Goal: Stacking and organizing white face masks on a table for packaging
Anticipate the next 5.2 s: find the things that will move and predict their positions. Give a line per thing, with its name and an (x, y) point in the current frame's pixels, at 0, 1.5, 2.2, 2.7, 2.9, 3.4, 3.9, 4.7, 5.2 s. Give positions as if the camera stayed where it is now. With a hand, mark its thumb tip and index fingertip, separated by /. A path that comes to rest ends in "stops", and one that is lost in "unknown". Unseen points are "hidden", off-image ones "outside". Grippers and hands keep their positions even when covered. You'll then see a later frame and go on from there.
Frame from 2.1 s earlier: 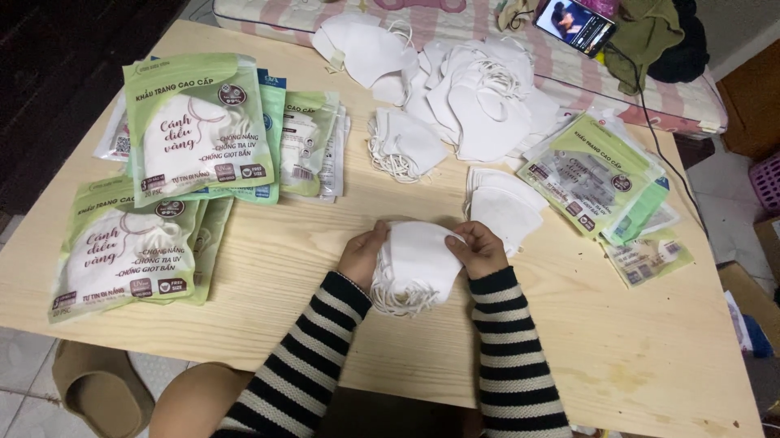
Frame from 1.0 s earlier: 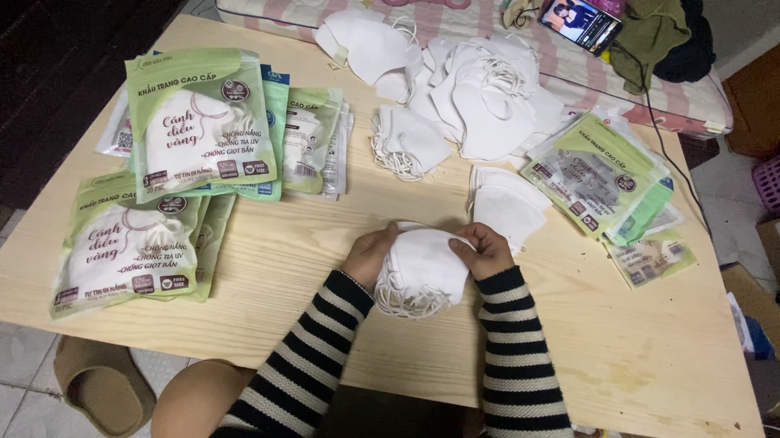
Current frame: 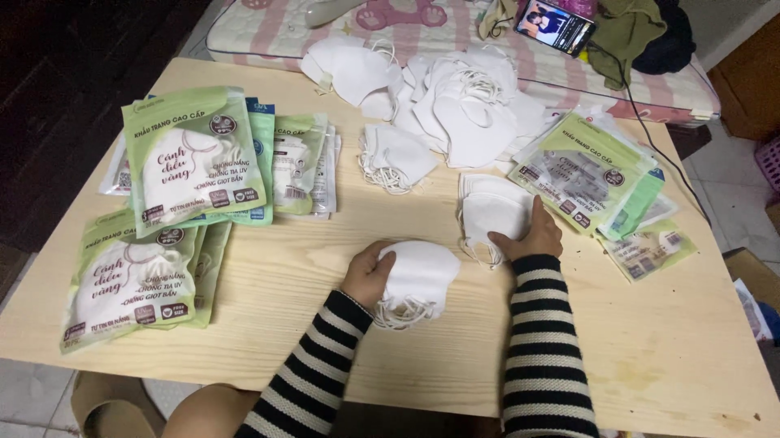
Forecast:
white face mask: (495, 217) (489, 225) (420, 265) hidden hidden hidden hidden hidden hidden
white face mask: hidden hidden (494, 217) (494, 217) (494, 217) (485, 226) (450, 256) hidden hidden
white face mask: hidden hidden hidden hidden hidden hidden (496, 205) (490, 220) (453, 261)
right hand: (490, 238)/(540, 198) (514, 220)/(522, 216) (437, 248)/(442, 242) (488, 219)/(502, 211) (494, 231)/(529, 206) (522, 224)/(527, 219) (475, 237)/(478, 229) (505, 233)/(528, 214) (467, 247)/(475, 237)

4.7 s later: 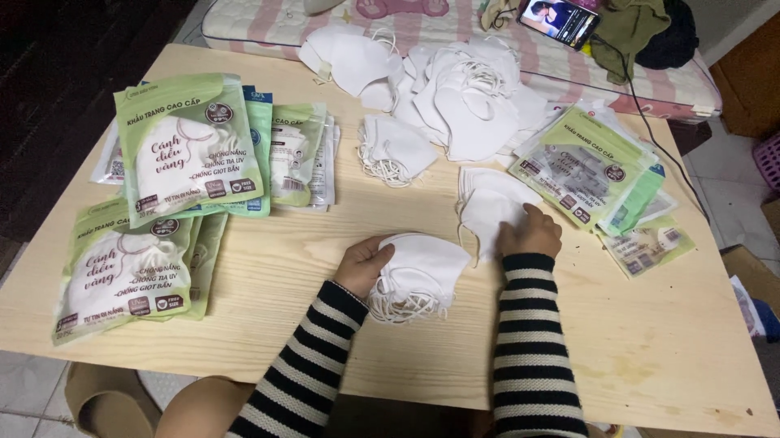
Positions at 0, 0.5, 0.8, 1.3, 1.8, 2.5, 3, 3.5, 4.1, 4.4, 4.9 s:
white face mask: (490, 214) (453, 255) (422, 265) hidden hidden hidden hidden hidden hidden hidden hidden
white face mask: hidden hidden (496, 199) (496, 199) (493, 208) (495, 205) (432, 256) hidden hidden hidden hidden
white face mask: hidden hidden hidden hidden hidden hidden (496, 196) (496, 196) (490, 209) (496, 203) (422, 260)
right hand: (505, 227)/(528, 208) (467, 240)/(475, 231) (441, 244)/(447, 241) (500, 227)/(499, 217) (510, 217)/(521, 204) (525, 211)/(536, 208) (452, 247)/(459, 227) (477, 218)/(473, 214) (508, 215)/(523, 203) (529, 203)/(540, 201) (449, 241)/(457, 241)

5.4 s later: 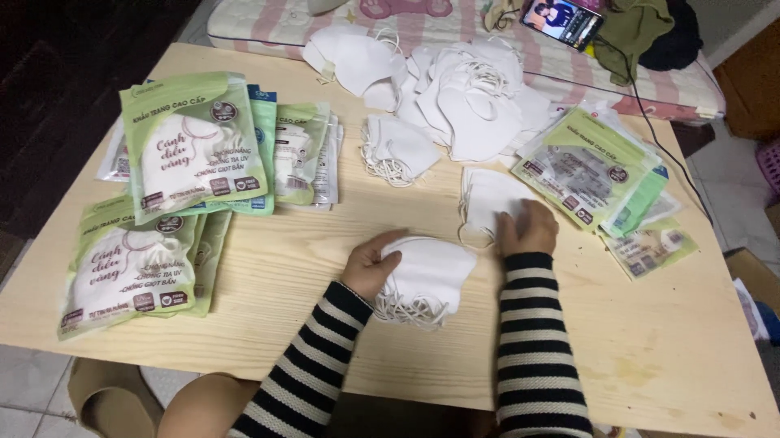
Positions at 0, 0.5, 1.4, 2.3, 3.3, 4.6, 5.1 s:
white face mask: (494, 202) (495, 204) (427, 258) hidden hidden hidden hidden
white face mask: hidden hidden (495, 195) (487, 209) (435, 265) hidden hidden
white face mask: hidden hidden hidden hidden (493, 195) (488, 210) (497, 230)
left hand: (399, 251)/(402, 229) (405, 257)/(409, 247) (398, 243)/(401, 244) (396, 247)/(400, 247) (398, 242)/(401, 248) (394, 247)/(393, 251) (394, 248)/(393, 250)
right hand: (501, 215)/(523, 200) (495, 223)/(538, 197) (451, 235)/(454, 230) (496, 223)/(519, 202) (456, 242)/(458, 241) (497, 228)/(517, 209) (525, 210)/(528, 206)

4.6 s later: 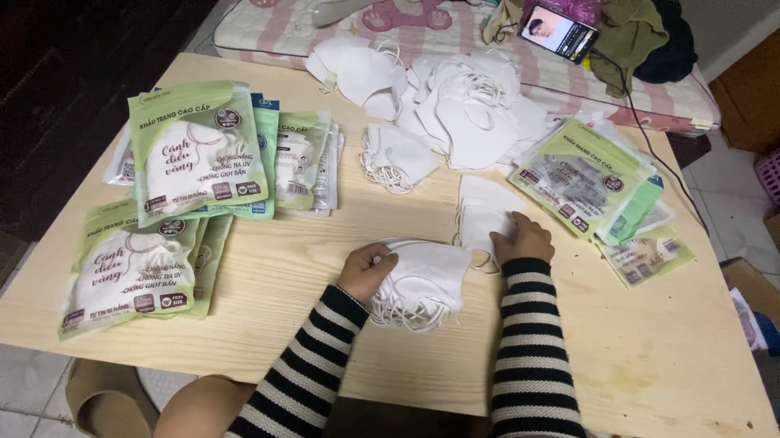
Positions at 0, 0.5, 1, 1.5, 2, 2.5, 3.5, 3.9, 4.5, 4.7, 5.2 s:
white face mask: (486, 217) (494, 235) (421, 267) hidden hidden hidden hidden hidden hidden hidden hidden
white face mask: hidden hidden (487, 211) (487, 211) (483, 215) (487, 233) hidden hidden hidden hidden hidden
white face mask: hidden hidden hidden hidden hidden (492, 192) (487, 195) (482, 198) (422, 258) (423, 256) (364, 217)
left hand: (393, 252)/(392, 256) (393, 253)/(392, 255) (390, 246)/(396, 228) (401, 260)/(408, 251) (400, 260)/(406, 250) (400, 254)/(407, 250) (401, 250)/(400, 248) (400, 248)/(400, 245) (404, 246)/(401, 244) (396, 247)/(392, 249) (322, 219)/(328, 222)
right hand: (495, 235)/(515, 216) (522, 216)/(525, 212) (439, 248)/(441, 242) (487, 230)/(516, 211) (495, 232)/(501, 230) (497, 232)/(499, 222) (483, 217)/(494, 208) (493, 217)/(495, 216) (447, 272)/(447, 263) (456, 247)/(453, 243) (409, 274)/(420, 233)

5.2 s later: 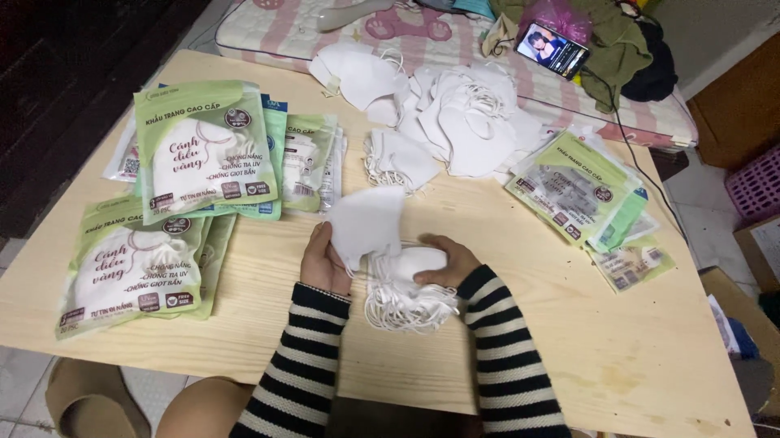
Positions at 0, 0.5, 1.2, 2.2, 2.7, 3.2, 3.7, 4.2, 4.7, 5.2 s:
stack of white face masks: (411, 287) (475, 219) (473, 233) (473, 219) stops
white face mask: (367, 223) (381, 232) (394, 245) (402, 266) (390, 261) hidden hidden hidden hidden hidden
white face mask: hidden hidden hidden (468, 253) (420, 283) (410, 284) (411, 285) (411, 279) (410, 279) (397, 270)
white face mask: hidden hidden hidden hidden hidden hidden hidden (467, 251) (465, 251) (453, 263)
left hand: (325, 224)/(331, 226) (344, 227)/(344, 229) (358, 227)/(362, 228) (385, 239)/(392, 237) (390, 242)/(401, 245) (393, 243)/(407, 250) (400, 256)/(411, 258) (396, 250)/(406, 250) (394, 249)/(402, 249) (384, 242)/(393, 239)
right hand: (411, 280)/(421, 239) (487, 231)/(505, 181) (459, 239)/(475, 218) (473, 243)/(481, 235) (422, 262)/(426, 257) (409, 261)/(415, 260) (413, 256)/(417, 259) (470, 248)/(482, 228) (469, 250)/(479, 233) (460, 254)/(472, 234)

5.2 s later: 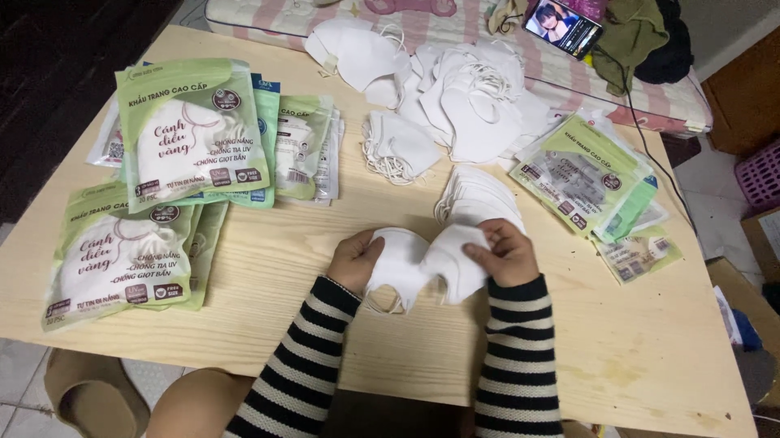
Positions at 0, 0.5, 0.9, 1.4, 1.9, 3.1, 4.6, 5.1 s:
white face mask: (456, 259) (409, 276) (402, 277) (408, 270) (405, 271) hidden hidden hidden
white face mask: hidden hidden hidden (469, 241) (469, 243) (418, 275) hidden hidden
right hand: (464, 250)/(477, 229) (417, 255)/(429, 252) (402, 253)/(414, 250) (470, 239)/(486, 216) (474, 243)/(488, 233) (430, 262)/(441, 254) (419, 251)/(430, 248) (480, 234)/(506, 211)

